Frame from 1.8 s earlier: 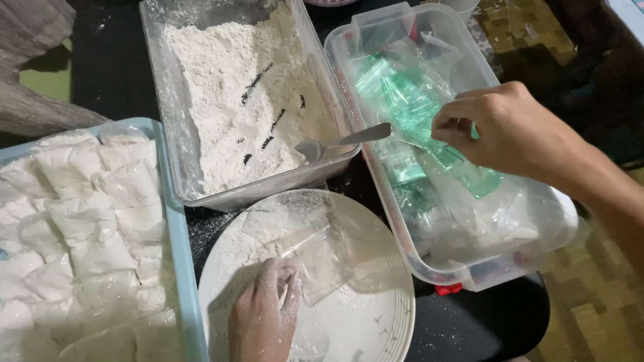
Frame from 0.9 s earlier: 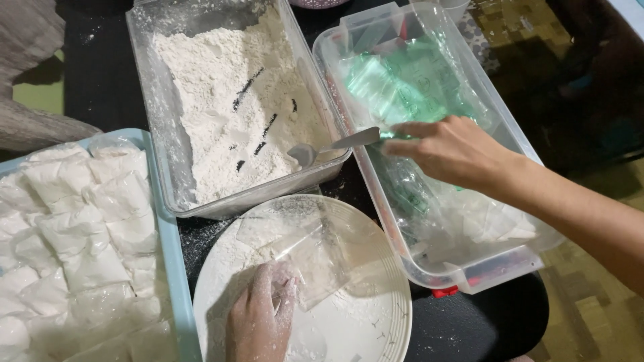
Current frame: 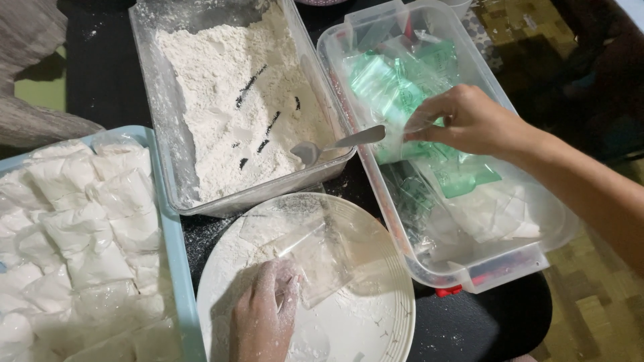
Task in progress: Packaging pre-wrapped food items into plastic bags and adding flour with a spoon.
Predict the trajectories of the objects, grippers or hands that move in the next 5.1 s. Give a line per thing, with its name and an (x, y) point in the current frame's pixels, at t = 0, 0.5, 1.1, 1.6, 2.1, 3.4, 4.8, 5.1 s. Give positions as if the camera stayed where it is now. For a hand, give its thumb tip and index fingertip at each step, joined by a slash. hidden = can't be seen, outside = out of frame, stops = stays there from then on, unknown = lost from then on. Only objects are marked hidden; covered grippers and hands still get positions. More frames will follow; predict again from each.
green plastic bag with marker writing: (435, 131) (439, 135) (439, 135) (430, 110) (425, 106) (436, 120) stops
small clear plastic bag: (313, 262) (314, 263) (314, 266) (314, 266) (314, 266) (314, 266) (297, 262) (311, 274)
clear plastic sheet: (408, 136) (410, 125) (364, 272) (324, 249) (333, 251) (333, 251) (333, 251) hidden
large clear plastic wrap: hidden hidden hidden hidden hidden (495, 227) (492, 207) (485, 275)
left hand: (297, 283)/(282, 265) (297, 282)/(278, 260) (377, 339)/(284, 240) (287, 279)/(270, 243) (311, 284)/(294, 253) (302, 288)/(297, 259) (335, 320)/(346, 283) (314, 294)/(319, 269)
right hand: (409, 138)/(405, 131) (423, 120)/(411, 130) (364, 216)/(362, 258) (406, 200)/(393, 180) (429, 159)/(398, 140) (517, 190)/(519, 227) (440, 152)/(423, 157) (473, 246)/(482, 293)

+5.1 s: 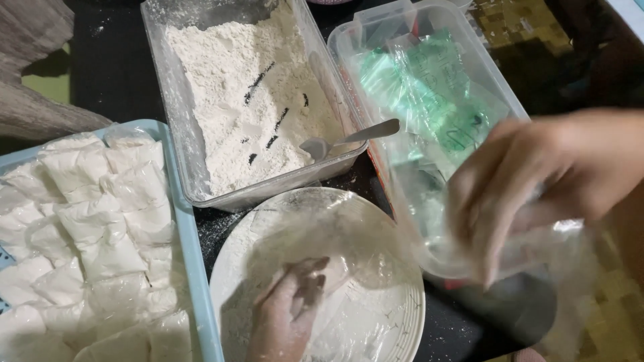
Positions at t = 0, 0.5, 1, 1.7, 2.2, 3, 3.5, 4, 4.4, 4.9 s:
green plastic bag with marker writing: (445, 109) (445, 109) (445, 109) (445, 109) (445, 109) (434, 102) (429, 93) stops
small clear plastic bag: (317, 269) hidden hidden hidden (335, 267) (336, 292) (339, 294) (340, 295) (338, 291) (333, 286)
large clear plastic wrap: (493, 266) (361, 273) (350, 274) (333, 240) (338, 274) stops
left hand: (320, 290)/(324, 266) (346, 326)/(346, 273) (322, 331)/(368, 297) (322, 283)/(277, 249) (326, 290)/(310, 291) (315, 289)/(321, 280) (317, 290)/(320, 283) (319, 292)/(324, 282) (321, 295)/(321, 276) (312, 289)/(307, 249)
right hand: (483, 237)/(495, 281) (369, 343)/(344, 352) (300, 263)/(285, 204) (342, 202)/(343, 209) (384, 229)/(371, 224) (421, 141)/(424, 158) (438, 163)/(446, 161) (450, 161)/(431, 170) (454, 180)/(445, 159) (494, 133)/(459, 154)

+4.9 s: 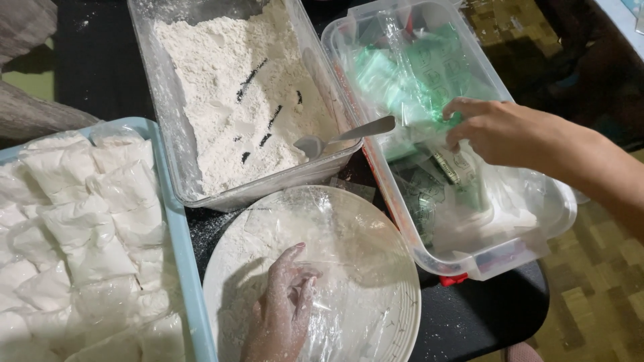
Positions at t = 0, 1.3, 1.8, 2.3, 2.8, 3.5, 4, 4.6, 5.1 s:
green plastic bag with marker writing: (428, 88) (423, 88) (428, 95) (428, 96) (424, 92) (445, 117) (431, 95) (432, 112) (432, 112)
small clear plastic bag: (332, 284) (336, 285) (338, 285) (337, 286) (336, 284) (335, 285) (337, 286) (339, 286) (317, 268)
left hand: (311, 287)/(305, 247) (311, 290)/(318, 257) (313, 290)/(320, 261) (314, 291)/(321, 261) (316, 288)/(316, 253) (317, 290)/(317, 256) (315, 290)/(321, 259) (317, 289)/(322, 259) (300, 281)/(282, 242)
right hand: (490, 129)/(455, 150) (454, 152)/(440, 167) (445, 193)/(439, 202) (445, 183)/(454, 175) (448, 161)/(434, 176) (452, 64)/(435, 73) (423, 174)/(423, 169) (419, 201)/(429, 193) (494, 157)/(428, 188)

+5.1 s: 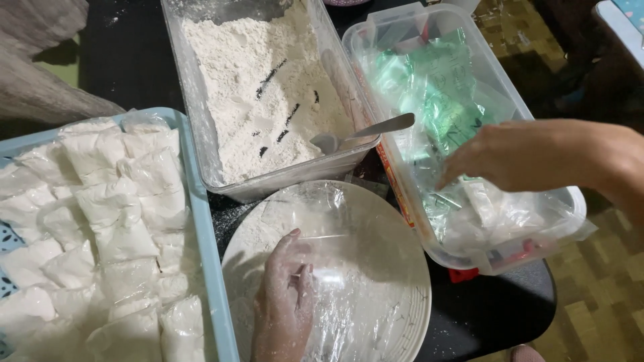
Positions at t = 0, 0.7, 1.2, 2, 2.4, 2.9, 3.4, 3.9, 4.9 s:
small clear plastic bag: (327, 259) (322, 254) (307, 264) (308, 259) (297, 267) (302, 249) (308, 263) (306, 255) (304, 251)
left hand: (310, 272)/(294, 233) (308, 298)/(327, 264) (284, 279)/(284, 263) (320, 287)/(325, 280) (331, 308)/(277, 242) (319, 287)/(316, 277) (273, 253)/(279, 237) (314, 273)/(304, 260) (311, 271)/(283, 238)
right hand: (502, 158)/(437, 187) (347, 227)/(288, 254) (357, 230)/(345, 219) (368, 189)/(381, 227) (313, 254)/(282, 226) (313, 242)/(300, 235) (317, 247)/(312, 253) (312, 247)/(309, 248) (312, 239)/(312, 251)

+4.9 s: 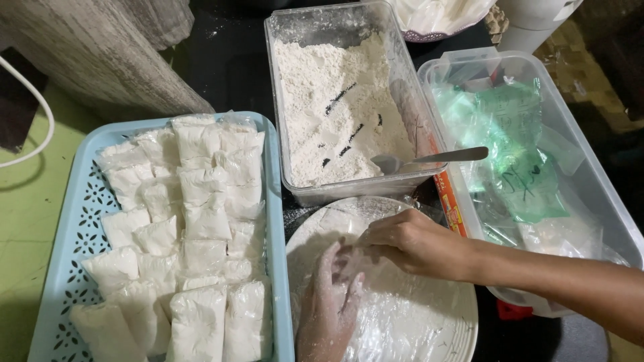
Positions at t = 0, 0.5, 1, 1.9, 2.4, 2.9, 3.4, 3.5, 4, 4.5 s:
left hand: (360, 280)/(338, 244) (360, 278)/(343, 220) (362, 283)/(349, 235) (359, 284)/(362, 276) (362, 278)/(362, 241) (357, 279)/(370, 247) (362, 273)/(362, 248) (373, 267)/(365, 246) (367, 276)/(373, 263) (374, 275)/(378, 295)
right hand: (368, 249)/(367, 260) (365, 246)/(355, 240) (368, 244)/(353, 232) (360, 269)/(349, 252) (362, 252)/(353, 249) (367, 244)/(370, 235) (369, 262)/(365, 260) (366, 264)/(360, 257) (361, 258)/(365, 253) (364, 271)/(352, 258)

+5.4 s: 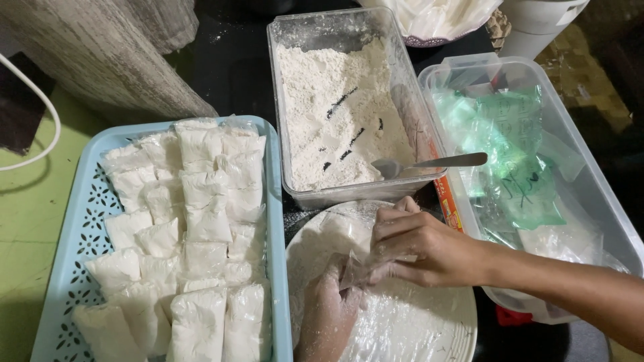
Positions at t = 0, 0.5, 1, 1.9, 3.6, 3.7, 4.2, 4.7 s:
metal spoon: (429, 164) (429, 164) (429, 164) (429, 164) (418, 165) (416, 160) (404, 123) (407, 133)
left hand: (357, 281)/(362, 271) (355, 290)/(334, 249) (326, 256)/(349, 246) (390, 293)/(362, 239) (359, 280)/(352, 237) (357, 281)/(350, 237) (347, 272)/(357, 241) (356, 287)/(356, 242)
right hand: (372, 276)/(360, 272) (373, 273)/(375, 269) (381, 280)/(371, 276) (376, 293)/(369, 292) (392, 178)/(389, 173) (413, 164)/(415, 162) (423, 123)/(423, 119) (420, 127)/(424, 136)

